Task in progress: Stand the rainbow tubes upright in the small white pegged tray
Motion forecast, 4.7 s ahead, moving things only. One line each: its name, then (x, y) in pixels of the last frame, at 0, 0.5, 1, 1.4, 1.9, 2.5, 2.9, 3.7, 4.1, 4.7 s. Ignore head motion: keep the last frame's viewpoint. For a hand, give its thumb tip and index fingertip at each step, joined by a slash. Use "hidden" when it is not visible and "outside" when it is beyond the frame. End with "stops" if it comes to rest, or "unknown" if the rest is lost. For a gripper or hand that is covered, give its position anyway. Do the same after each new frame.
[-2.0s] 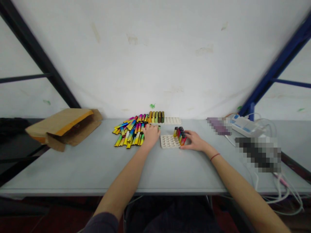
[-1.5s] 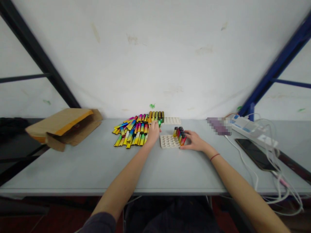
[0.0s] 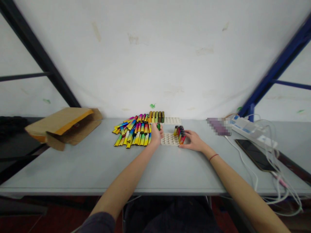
green-topped rainbow tube: (158, 127) (170, 127) (175, 130) stops
blue-topped rainbow tube: (150, 138) (150, 138) (150, 138) (151, 138) (153, 139) (158, 138) (160, 125) (162, 129) (163, 129) (169, 127)
left hand: (156, 121)/(159, 128) (172, 126)/(171, 126) (175, 133)/(177, 128) (165, 129)/(167, 127) (155, 136)/(151, 136) (156, 143)/(155, 142) (163, 127)/(163, 129) (160, 123)/(163, 130) (161, 122)/(163, 130) (173, 127)/(172, 127)

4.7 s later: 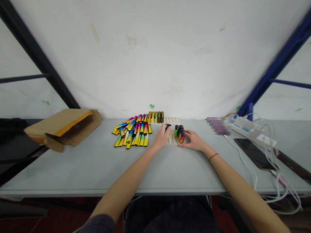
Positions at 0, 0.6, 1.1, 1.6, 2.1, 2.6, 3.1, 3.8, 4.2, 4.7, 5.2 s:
small white pegged tray: (172, 139) (172, 139) (172, 139) (172, 139) (172, 139) (172, 139) (167, 134) stops
blue-topped rainbow tube: (168, 127) (176, 132) (174, 132) (174, 132) (174, 132) (174, 132) (174, 132) (174, 132) (174, 132) (174, 132) hidden
gold-topped rainbow tube: (150, 129) (150, 129) (150, 127) (150, 126) (154, 125) (157, 125) (153, 126) (153, 126) (154, 126) (166, 127) (170, 130)
left hand: (172, 127)/(172, 127) (177, 134)/(179, 130) (161, 125)/(163, 125) (155, 129)/(153, 128) (156, 128)/(156, 128) (155, 117)/(159, 121) (151, 118)/(155, 127) (150, 121)/(153, 128) (151, 119)/(155, 127) (169, 127)/(170, 126) (169, 131)/(172, 126)
right hand: (178, 146)/(179, 134) (178, 146)/(179, 134) (178, 146)/(179, 134) (178, 146)/(179, 134) (179, 146)/(179, 134) (178, 146)/(179, 134) (175, 140)/(176, 130) stops

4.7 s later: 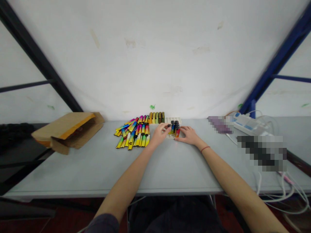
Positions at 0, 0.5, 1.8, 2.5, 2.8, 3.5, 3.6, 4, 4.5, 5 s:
gold-topped rainbow tube: (167, 127) (172, 130) (173, 130) (173, 130) (173, 130) (173, 130) (173, 130) (173, 130) hidden hidden
red-topped rainbow tube: hidden hidden (148, 119) (152, 126) (152, 127) (153, 127) (154, 127) (166, 127) (172, 131) (173, 133)
left hand: (170, 127)/(171, 126) (171, 131)/(173, 126) (148, 119)/(149, 117) (149, 117)/(153, 127) (150, 121)/(152, 128) (152, 123)/(153, 129) (152, 123)/(155, 128) (170, 125)/(169, 126) (173, 133)/(172, 127) (169, 129)/(171, 126)

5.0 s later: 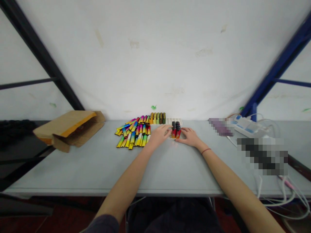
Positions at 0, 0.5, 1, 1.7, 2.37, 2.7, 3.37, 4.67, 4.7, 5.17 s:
gold-topped rainbow tube: (148, 141) (148, 141) (152, 138) (157, 125) (157, 127) (157, 127) (161, 124) (170, 129) stops
red-topped rainbow tube: (148, 129) (148, 129) (148, 129) (148, 129) (148, 129) (148, 129) (148, 129) (148, 127) (149, 127) (155, 123)
left hand: (170, 130)/(172, 127) (151, 137)/(148, 137) (153, 140)/(153, 137) (155, 118)/(159, 126) (155, 120)/(158, 127) (154, 122)/(158, 128) (162, 122)/(163, 124) (151, 130)/(151, 130) (152, 130)/(152, 130) (154, 124)/(156, 121)

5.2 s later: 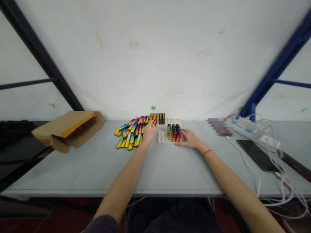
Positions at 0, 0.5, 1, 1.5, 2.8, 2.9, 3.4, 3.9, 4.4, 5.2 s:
red-topped rainbow tube: (155, 123) (160, 127) (159, 128) (156, 127) (168, 129) stops
blue-topped rainbow tube: (119, 133) (119, 133) (119, 133) (119, 133) (119, 133) (119, 133) (119, 133) (121, 129) (123, 125) (160, 128)
left hand: (154, 124)/(156, 122) (158, 119)/(161, 124) (156, 119)/(160, 127) (154, 122)/(156, 128) (168, 128)/(169, 127) (169, 129)/(170, 128) (159, 126)/(161, 126) (127, 129)/(121, 131) (129, 127)/(128, 129) (163, 120)/(163, 124)

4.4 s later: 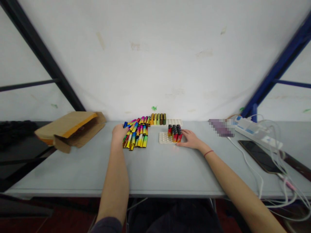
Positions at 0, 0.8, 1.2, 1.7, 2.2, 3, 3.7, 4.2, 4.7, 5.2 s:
blue-topped rainbow tube: (124, 126) (160, 129) (159, 129) (159, 129) (160, 129) (169, 131) stops
blue-topped rainbow tube: hidden (133, 140) (133, 140) (133, 140) (133, 140) (133, 140) (133, 136) (133, 134) (143, 129) (154, 123)
left hand: (130, 127)/(128, 129) (163, 121)/(164, 125) (158, 124)/(159, 131) (157, 124)/(160, 131) (160, 122)/(161, 125) (171, 131)/(170, 128) (144, 127)/(145, 127) (136, 140)/(135, 135) unknown

